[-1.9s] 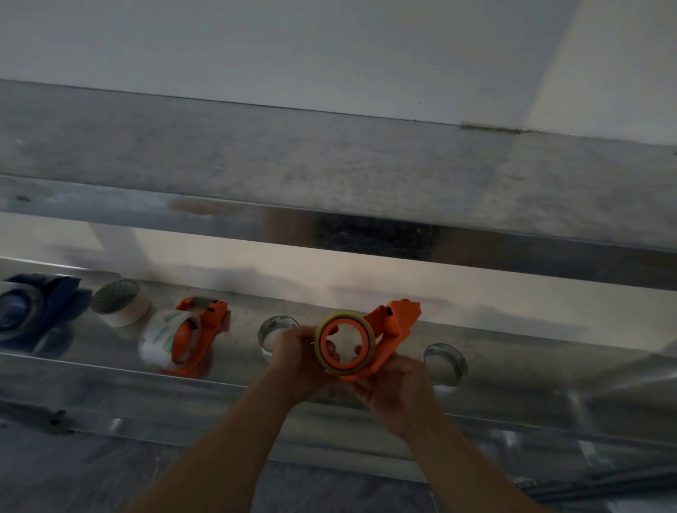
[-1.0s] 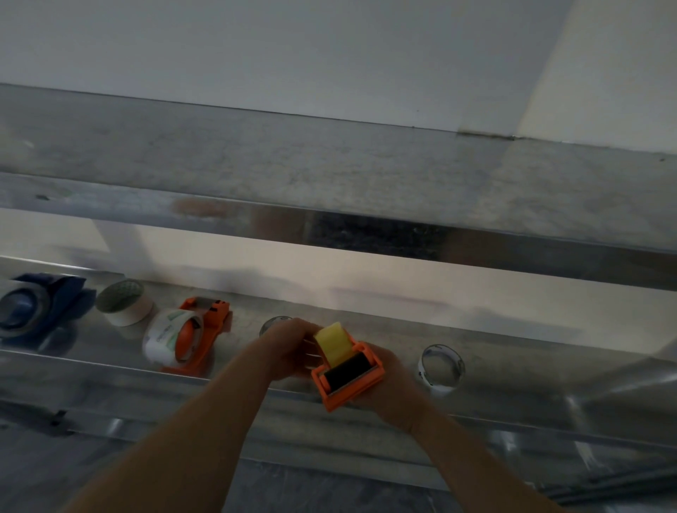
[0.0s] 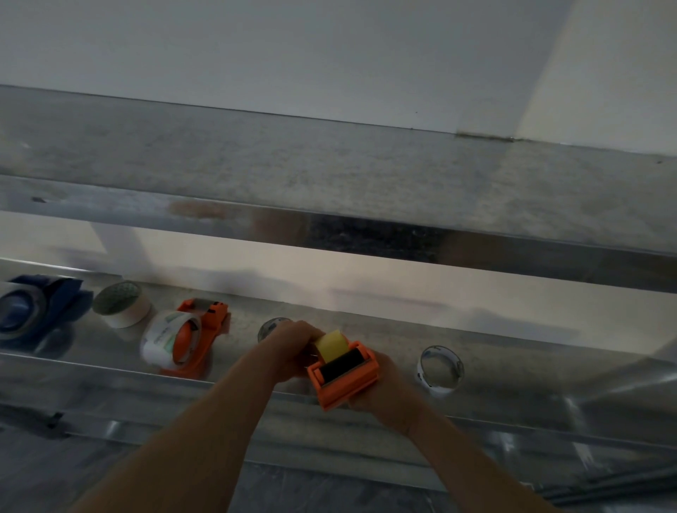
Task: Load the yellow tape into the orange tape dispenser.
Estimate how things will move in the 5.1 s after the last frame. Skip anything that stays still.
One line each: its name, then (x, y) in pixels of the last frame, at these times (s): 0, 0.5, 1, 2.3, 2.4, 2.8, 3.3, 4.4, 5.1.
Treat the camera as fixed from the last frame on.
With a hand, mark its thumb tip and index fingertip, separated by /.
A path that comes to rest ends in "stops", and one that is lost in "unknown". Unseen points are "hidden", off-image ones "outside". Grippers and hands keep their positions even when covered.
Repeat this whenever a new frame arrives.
orange tape dispenser: (344, 376) (350, 357) (347, 359) (345, 361) (344, 361) (345, 358) (350, 350) (346, 336) (345, 334)
yellow tape roll: (331, 346) hidden hidden hidden hidden hidden hidden (316, 354) (331, 362)
left hand: (323, 345)/(321, 346) (315, 296)/(321, 302) (317, 295)/(323, 301) (301, 274)/(306, 281) (299, 273)/(305, 281) (312, 275)/(318, 283) (353, 332)/(343, 327) (313, 320)/(329, 336) (317, 339)/(324, 340)
right hand: (332, 397)/(329, 364) (363, 385)/(361, 374) (358, 383)/(357, 373) (358, 388)/(355, 375) (357, 388)/(356, 375) (356, 384)/(351, 374) (351, 353)/(345, 353) (359, 311)/(339, 329) (365, 311)/(362, 307)

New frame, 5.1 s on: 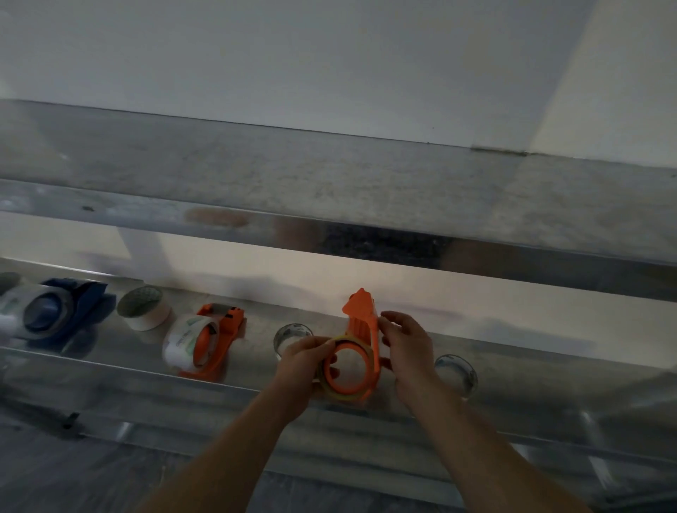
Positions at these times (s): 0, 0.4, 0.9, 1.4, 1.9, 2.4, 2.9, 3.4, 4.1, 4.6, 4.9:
orange tape dispenser: (361, 341) (358, 337) (370, 343) (378, 344) (375, 350) (370, 360) stops
yellow tape roll: (347, 368) (345, 365) (354, 368) (361, 361) (364, 364) (362, 374) (366, 371) stops
left hand: (332, 345)/(340, 346) (333, 344)/(331, 345) (366, 343)/(338, 338) (358, 340)/(358, 329) (362, 348)/(348, 328) (362, 357)/(372, 349) (368, 345)/(372, 348) (367, 344)/(366, 348) (365, 334)/(367, 349) (363, 330)/(365, 349) (361, 330)/(362, 347)
right hand: (381, 318)/(377, 314) (367, 322)/(365, 344) (373, 330)/(369, 327) (389, 340)/(370, 340) (389, 344)/(371, 348) (380, 338)/(370, 358) (384, 341)/(375, 362) (386, 344)/(378, 360) (380, 347)/(371, 362) (382, 346)/(373, 363) (387, 347)/(378, 364)

